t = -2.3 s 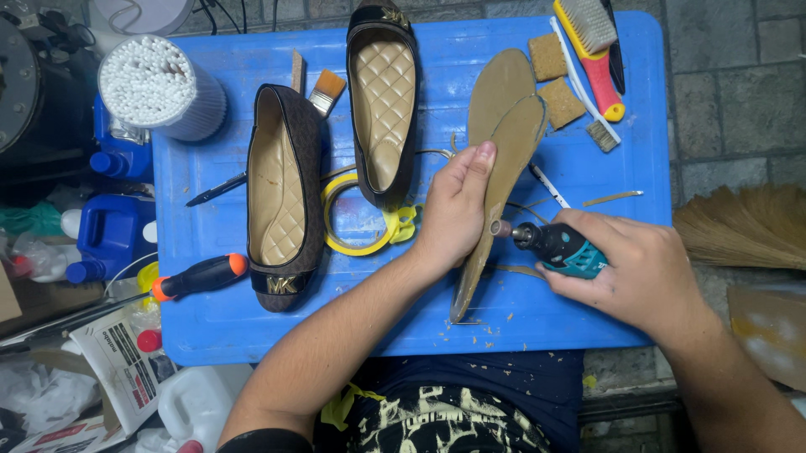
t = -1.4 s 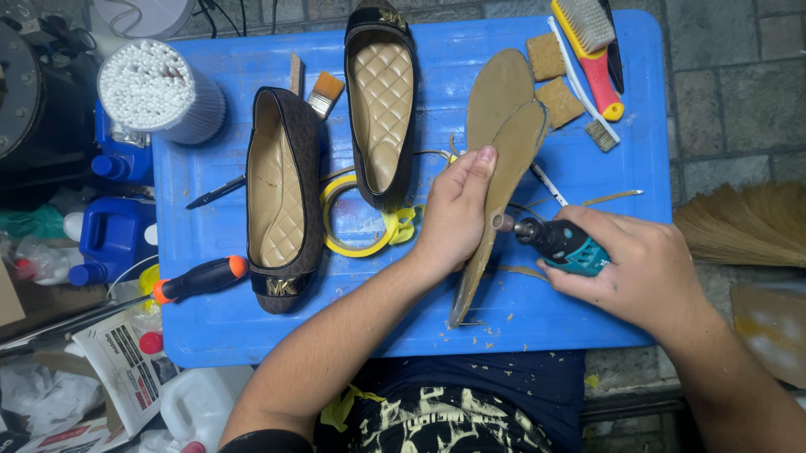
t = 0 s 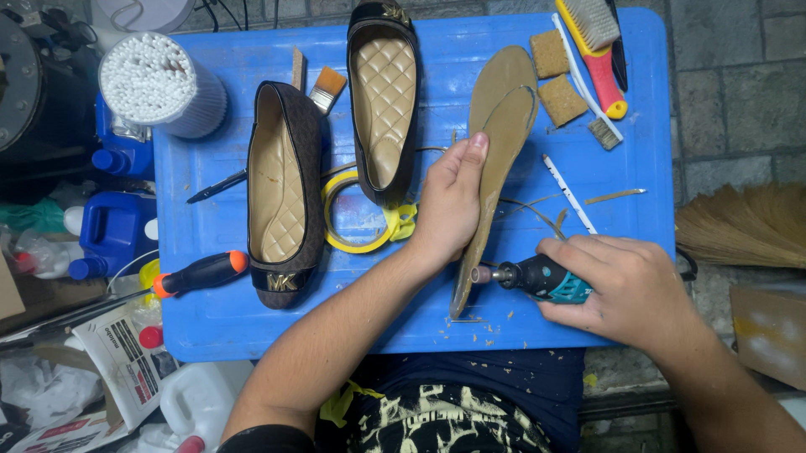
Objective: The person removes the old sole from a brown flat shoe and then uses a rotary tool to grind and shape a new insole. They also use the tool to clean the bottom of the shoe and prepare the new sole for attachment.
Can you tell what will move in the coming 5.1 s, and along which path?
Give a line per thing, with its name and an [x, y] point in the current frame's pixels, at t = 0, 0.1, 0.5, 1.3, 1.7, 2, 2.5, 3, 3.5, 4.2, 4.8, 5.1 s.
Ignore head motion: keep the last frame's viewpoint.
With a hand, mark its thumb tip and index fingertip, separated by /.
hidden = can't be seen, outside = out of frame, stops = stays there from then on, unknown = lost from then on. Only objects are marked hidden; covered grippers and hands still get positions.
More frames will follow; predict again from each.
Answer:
tan shoe sole with blue markings: [491, 195] [486, 191] [492, 202] [483, 279] [487, 283] [485, 285] [478, 282] [475, 276] [471, 275] [488, 212] [498, 206] [508, 167]
teal and black rotary tool: [552, 279] [562, 284] [637, 240] [645, 219] [624, 233] [628, 238] [630, 244] [626, 245] [622, 241] [644, 235] [657, 222] [678, 226]
left hand: [480, 139]/[503, 155] [473, 138]/[498, 151] [503, 162]/[509, 147] [549, 250]/[547, 222] [551, 276]/[559, 252] [548, 272]/[558, 249] [545, 258]/[550, 249] [539, 249]/[546, 243] [535, 243]/[543, 235] [492, 219]/[477, 161] [494, 253]/[468, 214] [513, 170]/[513, 151]
right hand: [545, 302]/[547, 252] [550, 298]/[555, 255] [597, 259]/[627, 206] [608, 245]/[622, 186] [599, 261]/[597, 207] [599, 264]/[602, 208] [601, 266]/[601, 216] [600, 267]/[603, 216] [592, 262]/[601, 215] [608, 256]/[625, 201] [612, 240]/[635, 191] [626, 247]/[659, 188]

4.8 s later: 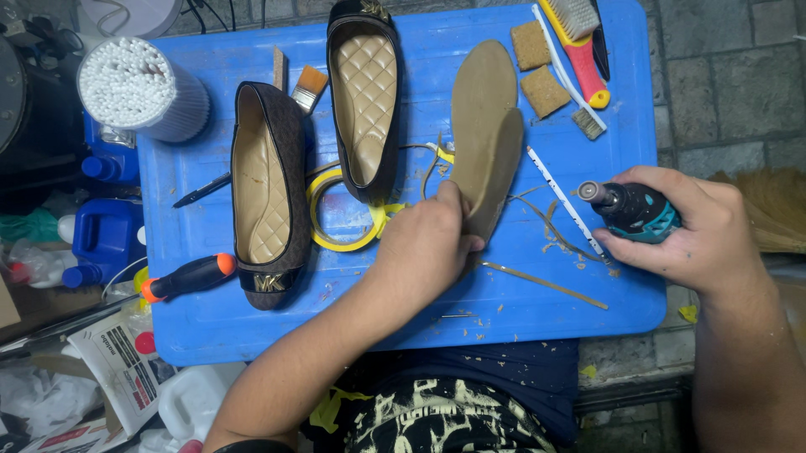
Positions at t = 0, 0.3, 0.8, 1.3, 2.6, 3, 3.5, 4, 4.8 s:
tan shoe sole with blue markings: [485, 201] [492, 162] [486, 159] [471, 164] [442, 168] [501, 269] [503, 279] [497, 280] [495, 284]
teal and black rotary tool: [642, 213] [663, 216] [597, 226] [637, 207] [680, 177] [643, 205] [624, 214] [615, 212] [617, 217]
left hand: [483, 249]/[455, 211] [496, 165]/[497, 146] [494, 168]/[495, 147] [498, 193]/[488, 143] [503, 178]/[397, 25] [539, 228]/[510, 191] [525, 223]/[537, 212] [521, 218]/[535, 215] [524, 222]/[537, 219]
right hand: [599, 232]/[620, 182] [613, 238]/[643, 179] [562, 245]/[580, 194] [591, 231]/[620, 174] [634, 193]/[679, 152] [600, 227]/[623, 174] [591, 234]/[602, 185] [585, 234]/[597, 189] [588, 238]/[597, 195]

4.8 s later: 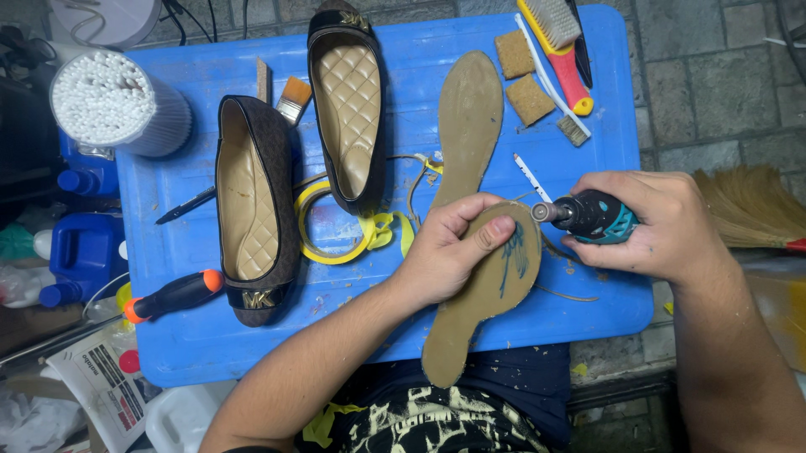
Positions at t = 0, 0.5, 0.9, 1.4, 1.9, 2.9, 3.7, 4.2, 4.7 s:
tan shoe sole with blue markings: [482, 287] [483, 286] [483, 285] [483, 284] [484, 284] [481, 278] [496, 277] [551, 254] [552, 260]
teal and black rotary tool: [600, 218] [601, 223] [601, 220] [600, 220] [598, 219] [592, 232] [649, 211] [656, 240] [648, 241]
left hand: [509, 225]/[521, 222] [505, 220]/[519, 217] [504, 218]/[519, 217] [504, 218]/[519, 215] [504, 217]/[520, 216] [494, 205]/[512, 208] [533, 280]/[543, 249] [597, 279]/[595, 240] [604, 286]/[598, 255]
right hand: [572, 239]/[579, 196] [572, 242]/[581, 200] [572, 240]/[583, 196] [573, 241]/[582, 195] [569, 240]/[581, 193] [568, 248]/[576, 206] [602, 232]/[621, 184] [614, 251]/[638, 212] [610, 255]/[631, 215]

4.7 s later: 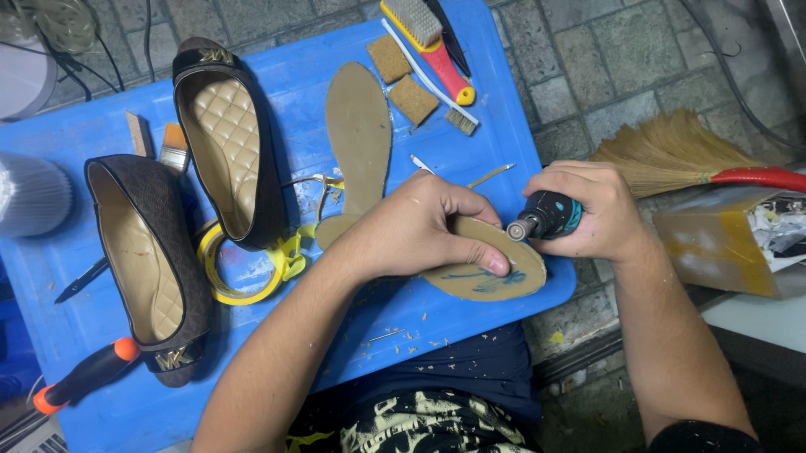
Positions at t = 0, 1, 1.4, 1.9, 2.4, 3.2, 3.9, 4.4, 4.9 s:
tan shoe sole with blue markings: [456, 257] [448, 253] [444, 251] [441, 249] [441, 248] [438, 242] [432, 235] [432, 235] [438, 256]
left hand: [504, 273]/[500, 242] [495, 261]/[495, 236] [490, 254]/[492, 232] [488, 251]/[489, 230] [487, 247]/[489, 227] [485, 239]/[485, 219] [479, 225]/[478, 208] [478, 231]/[479, 210] [483, 269]/[481, 240]

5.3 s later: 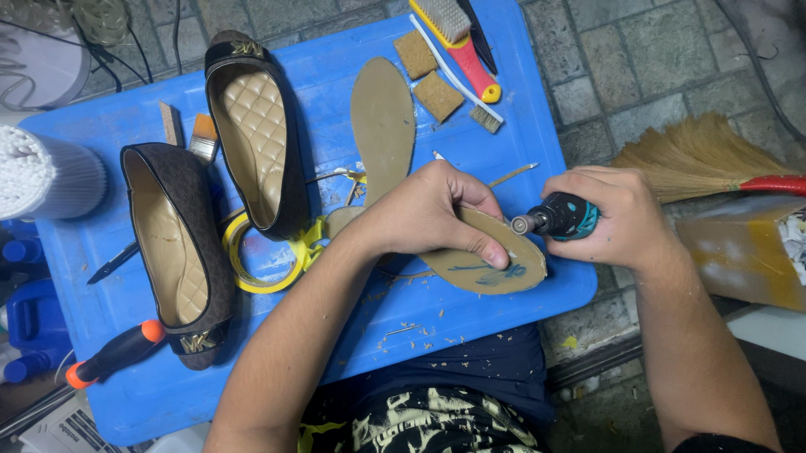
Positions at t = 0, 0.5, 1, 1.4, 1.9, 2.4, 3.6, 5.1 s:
tan shoe sole with blue markings: [457, 253] [455, 248] [451, 240] [451, 235] [451, 229] [464, 253] [465, 260] [389, 222]
teal and black rotary tool: [568, 216] [570, 217] [576, 219] [579, 220] [583, 223] [591, 195] [583, 197] [555, 185]
left hand: [502, 265]/[500, 237] [500, 258]/[499, 231] [495, 247]/[495, 222] [494, 239]/[493, 215] [494, 227]/[492, 206] [500, 193]/[505, 176] [515, 196]/[525, 197] [393, 145]/[440, 149]
right hand: [549, 233]/[549, 199] [549, 232]/[552, 198] [553, 235]/[557, 199] [555, 237]/[560, 199] [557, 238]/[563, 200] [554, 207]/[571, 173] [550, 207]/[564, 172] [523, 220]/[552, 156]

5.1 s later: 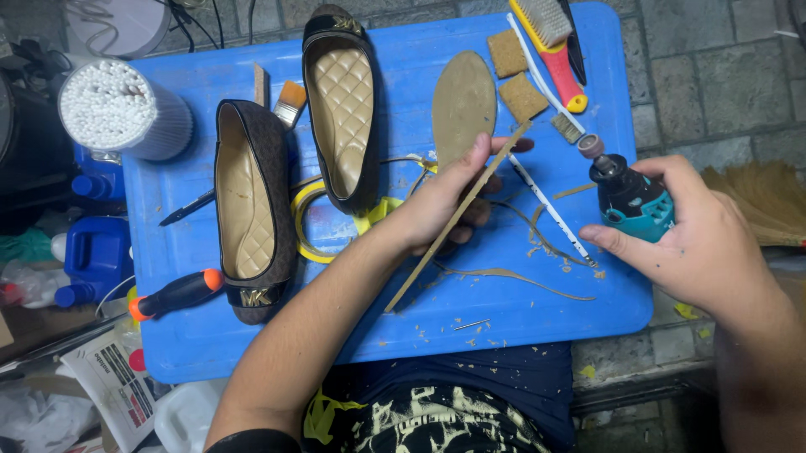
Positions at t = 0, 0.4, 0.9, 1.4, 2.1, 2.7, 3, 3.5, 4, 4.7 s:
tan shoe sole with blue markings: [458, 214] [457, 213] [492, 246] [520, 229] [536, 207] [485, 157] [479, 157] [473, 155] [467, 153] [458, 149]
teal and black rotary tool: [635, 206] [648, 185] [677, 187] [666, 182] [668, 179] [595, 202] [586, 199] [573, 207] [569, 211] [558, 222]
left hand: [484, 138]/[521, 151] [466, 177]/[497, 159] [491, 245]/[518, 202] [543, 300]/[581, 302] [518, 245]/[502, 197] [497, 173]/[503, 147] [482, 163]/[495, 143] [475, 158]/[489, 142] [470, 152]/[483, 144] [460, 143]/[477, 136]
right hand: [592, 236]/[636, 178] [606, 215]/[622, 164] [631, 211]/[653, 179] [625, 199]/[658, 166] [621, 198]/[656, 168] [561, 220]/[585, 175] [556, 220]/[577, 172] [548, 232]/[564, 181] [544, 237]/[555, 188] [536, 251]/[548, 199]

